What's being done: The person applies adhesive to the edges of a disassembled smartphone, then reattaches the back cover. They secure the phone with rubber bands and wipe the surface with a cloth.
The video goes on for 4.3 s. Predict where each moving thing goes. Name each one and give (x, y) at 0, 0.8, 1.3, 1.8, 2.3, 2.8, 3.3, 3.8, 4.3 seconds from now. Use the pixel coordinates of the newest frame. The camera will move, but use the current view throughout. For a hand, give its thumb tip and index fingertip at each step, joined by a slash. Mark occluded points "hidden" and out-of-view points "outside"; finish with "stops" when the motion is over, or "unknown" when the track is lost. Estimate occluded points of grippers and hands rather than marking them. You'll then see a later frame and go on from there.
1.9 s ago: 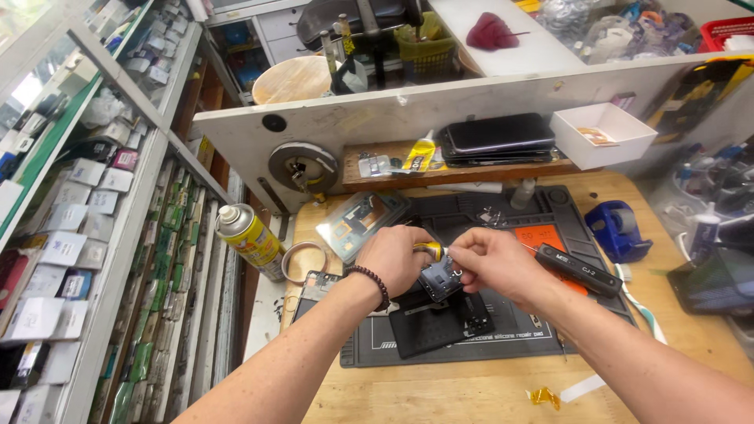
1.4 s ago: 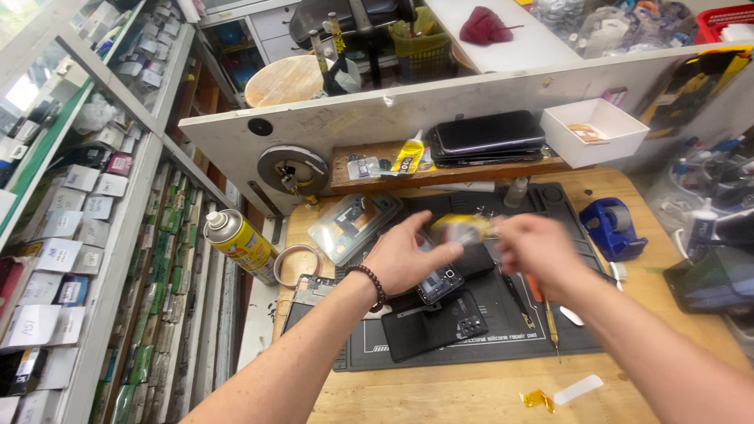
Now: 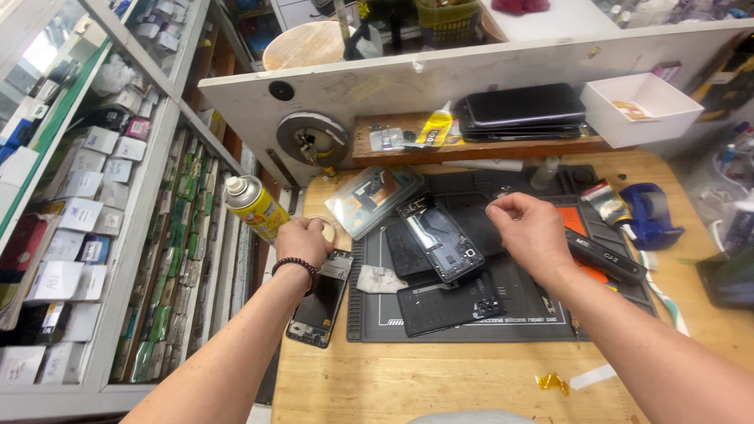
smartphone body: (441, 239) (441, 239) (441, 239) (441, 239) (437, 228) (451, 212) (438, 203) (438, 197) (438, 206)
blue phone back cover: (449, 303) (447, 305) (403, 263) (393, 231) (374, 225) (419, 222) (441, 223) stops
left hand: (323, 221)/(326, 227) (404, 324)/(397, 299) (361, 255)/(362, 254) (353, 221)/(360, 222) (337, 217)/(344, 218) (380, 206)/(387, 207) (391, 193)/(389, 180) (376, 207)/(386, 203) (400, 212)/(393, 208)
right hand: (494, 210)/(496, 207) (486, 221)/(490, 226) (477, 208)/(477, 215) (460, 219)/(482, 183) (454, 275)/(472, 194) (476, 244)/(483, 171) (474, 249)/(489, 182) (476, 241)/(489, 178) (474, 242)/(484, 180)

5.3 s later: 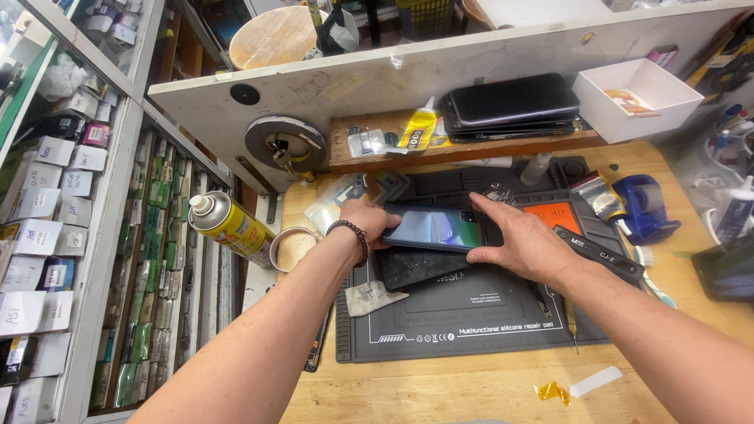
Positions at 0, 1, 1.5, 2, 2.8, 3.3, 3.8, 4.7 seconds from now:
smartphone body: (432, 232) (423, 228) (445, 249) (439, 260) (439, 271) (465, 284) (500, 270) (627, 150)
blue phone back cover: (432, 227) (422, 224) (443, 239) (437, 244) (436, 249) (453, 262) (477, 249) (553, 171)
left hand: (399, 218)/(390, 217) (383, 227)/(382, 227) (423, 243)/(419, 234) (427, 224)/(426, 220) (415, 196)/(424, 202) (427, 193)/(434, 204) (480, 242)/(487, 226) (557, 159)/(562, 151)
right hand: (468, 259)/(472, 189) (508, 202)/(513, 215) (451, 230)/(447, 226) (443, 230)/(445, 232) (444, 218)/(432, 224) (456, 230)/(449, 239) (512, 179)/(525, 198) (598, 97)/(608, 92)

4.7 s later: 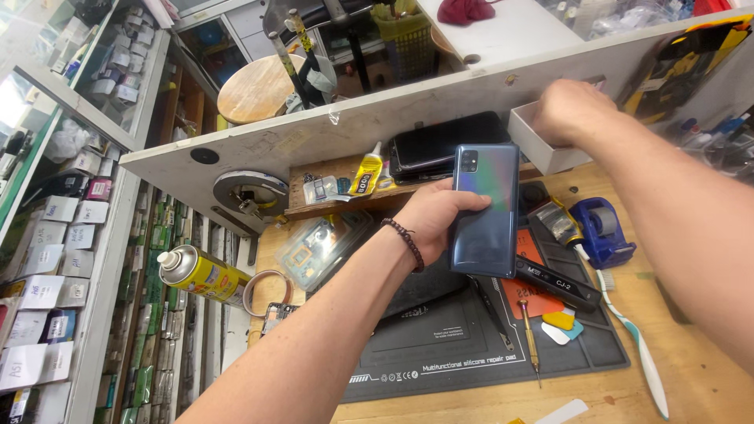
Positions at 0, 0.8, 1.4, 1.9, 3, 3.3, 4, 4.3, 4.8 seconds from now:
smartphone body: (484, 212) (342, 314) (352, 305) (357, 301) (350, 277) (347, 284) (353, 321) (342, 301) (350, 306)
blue phone back cover: (484, 210) (342, 311) (352, 303) (357, 299) (350, 273) (347, 280) (353, 319) (342, 299) (350, 303)
yellow rubber band: hidden (410, 277) (375, 236) (351, 231) (333, 272) (350, 269) (340, 316) (329, 300) (337, 304)
yellow rubber band: hidden (405, 287) (392, 293) hidden hidden hidden hidden (407, 284) (384, 243)
left hand: (484, 199)/(492, 189) (342, 291)/(348, 284) (350, 276)/(356, 269) (342, 262)/(344, 237) (313, 250)/(323, 246) (316, 253)/(328, 248) (360, 298)/(370, 294) (341, 264)/(351, 268) (352, 262)/(358, 260)
right hand: (540, 127)/(551, 120) (416, 275)/(421, 274) (383, 235)/(385, 236) (362, 230)/(367, 227) (386, 295)/(389, 301) (383, 290)/(383, 273) (368, 255)/(363, 256) (403, 275)/(404, 264) (388, 240)/(388, 240)

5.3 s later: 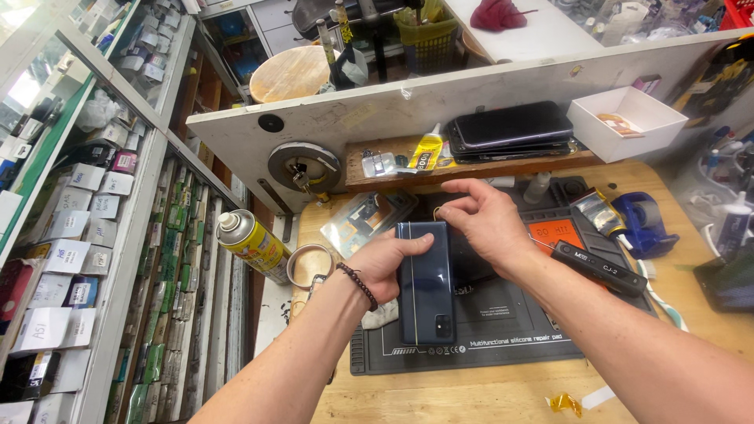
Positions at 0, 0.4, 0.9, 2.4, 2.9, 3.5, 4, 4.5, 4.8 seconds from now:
smartphone body: (425, 284) (425, 274) (402, 245) (443, 232) (442, 260) (548, 214) (587, 175) (588, 185) (579, 185)
blue phone back cover: (425, 281) (425, 272) (402, 242) (443, 229) (442, 257) (549, 212) (587, 173) (589, 182) (580, 183)
yellow rubber band: (412, 283) (412, 278) (396, 249) (447, 240) (449, 274) (530, 206) (569, 168) (570, 177) (562, 176)
yellow rubber band: (439, 213) (423, 216) (409, 232) (442, 221) (438, 251) (559, 220) (595, 179) (596, 188) (588, 188)
left hand: (432, 234)/(434, 231) (409, 225)/(419, 231) (366, 213)/(372, 211) (403, 231)/(415, 225) (435, 252)/(435, 250) (559, 176)/(566, 176) (599, 137)/(598, 136) (599, 147)/(589, 125) (589, 146)/(583, 127)
right hand: (444, 212)/(444, 188) (442, 211)/(439, 190) (462, 258)/(463, 237) (491, 214)/(479, 207) (478, 222)/(462, 210) (663, 104)/(670, 81) (607, 134)/(611, 114) (606, 128)/(618, 120) (640, 100)/(644, 91)

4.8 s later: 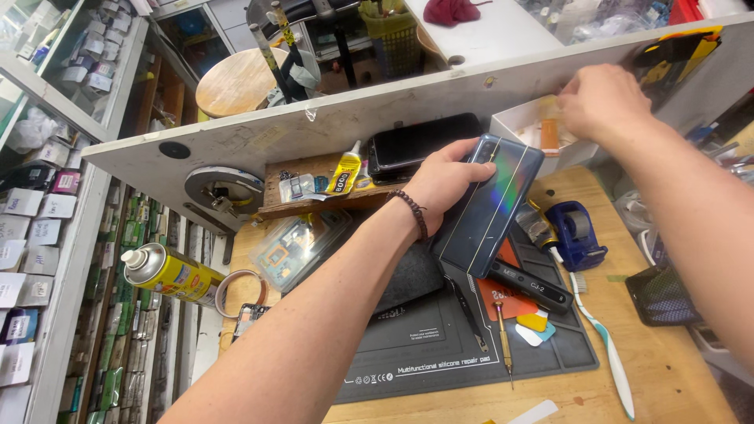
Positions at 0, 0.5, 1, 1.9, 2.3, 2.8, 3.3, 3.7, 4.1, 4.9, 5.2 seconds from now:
smartphone body: (489, 207) (417, 261) (327, 318) (332, 327) (332, 328) (324, 321) (303, 310) (300, 354) (300, 339) (323, 299) (330, 304)
blue phone back cover: (489, 205) (417, 259) (327, 316) (332, 325) (332, 326) (324, 319) (298, 308) (298, 350) (299, 336) (323, 296) (330, 302)
yellow rubber band: (471, 198) (400, 255) (312, 310) (318, 318) (319, 318) (310, 312) (287, 303) (290, 338) (292, 322) (310, 294) (317, 301)
yellow rubber band: (500, 208) (428, 264) (338, 320) (342, 331) (342, 332) (335, 326) (300, 310) (299, 354) (301, 341) (334, 299) (343, 304)
yellow rubber band: hidden (587, 50) (395, 255) (392, 263) (385, 259) (335, 257) (343, 283) (342, 304) (341, 298) (332, 241) (337, 249)
yellow rubber band: hidden (583, 56) (379, 268) (372, 272) (364, 275) stops
orange flat strip: (549, 133) (599, 169) (565, 311) stops
left hand: (492, 167)/(493, 143) (421, 218)/(433, 210) (338, 280)/(347, 276) (343, 277)/(347, 280) (345, 280)/(352, 282) (332, 267)/(339, 263) (303, 249)/(316, 256) (323, 299)/(330, 300) (322, 287)/(337, 286) (314, 242)/(322, 232) (315, 244)/(328, 242)
right hand: (562, 107)/(568, 96) (597, 37)/(599, 40) (397, 250)/(400, 255) (395, 272)/(399, 266) (393, 257)/(395, 255) (350, 249)/(346, 252) (374, 292)/(363, 291) (343, 232)/(330, 225) (342, 210)/(324, 218) (343, 250)/(349, 229) (354, 251)/(355, 239)

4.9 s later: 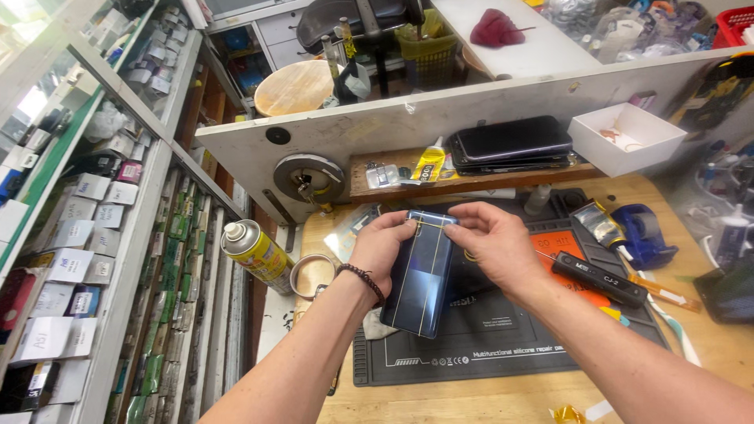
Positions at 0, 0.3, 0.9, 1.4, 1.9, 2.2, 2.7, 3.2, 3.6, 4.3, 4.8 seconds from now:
smartphone body: (421, 276) (425, 282) (433, 266) (432, 296) (412, 278) (418, 268) (434, 262) (420, 272) (422, 277) (431, 292) (432, 251)
blue phone back cover: (421, 273) (425, 279) (433, 264) (432, 294) (412, 275) (418, 266) (434, 259) (420, 269) (421, 275) (430, 288) (432, 249)
yellow rubber band: (408, 271) (412, 278) (423, 266) (436, 303) (400, 274) (406, 266) (422, 259) (407, 265) (410, 272) (421, 277) (418, 249)
yellow rubber band: (431, 276) (438, 282) (446, 261) (426, 283) (424, 276) (432, 266) (448, 259) (432, 273) (432, 280) (436, 294) (445, 249)
yellow rubber band: (431, 223) (433, 231) (421, 221) (390, 319) (404, 315) (417, 306) (432, 302) (402, 309) (406, 304) (391, 316) (427, 287)
yellow rubber band: (470, 254) (470, 254) (470, 254) (470, 252) (470, 250) (471, 249) (463, 249) (469, 236) (446, 242) (452, 247) (435, 239)
left hand: (413, 223)/(416, 216) (412, 226)/(421, 225) (397, 227)/(412, 225) (412, 292)/(412, 291) (413, 269)/(415, 266) (415, 258)/(420, 254) (431, 251)/(438, 247) (420, 262)/(428, 245) (428, 262)/(432, 259) (432, 276)/(436, 274) (429, 239)/(424, 238)
right hand: (448, 229)/(449, 212) (454, 232)/(450, 223) (439, 282)/(433, 267) (451, 264)/(444, 254) (474, 259)/(478, 251) (475, 248)/(481, 247) (457, 250)/(458, 252) (500, 203)/(485, 211) (452, 228)/(435, 261) (473, 196)/(442, 187) (462, 226)/(471, 205)

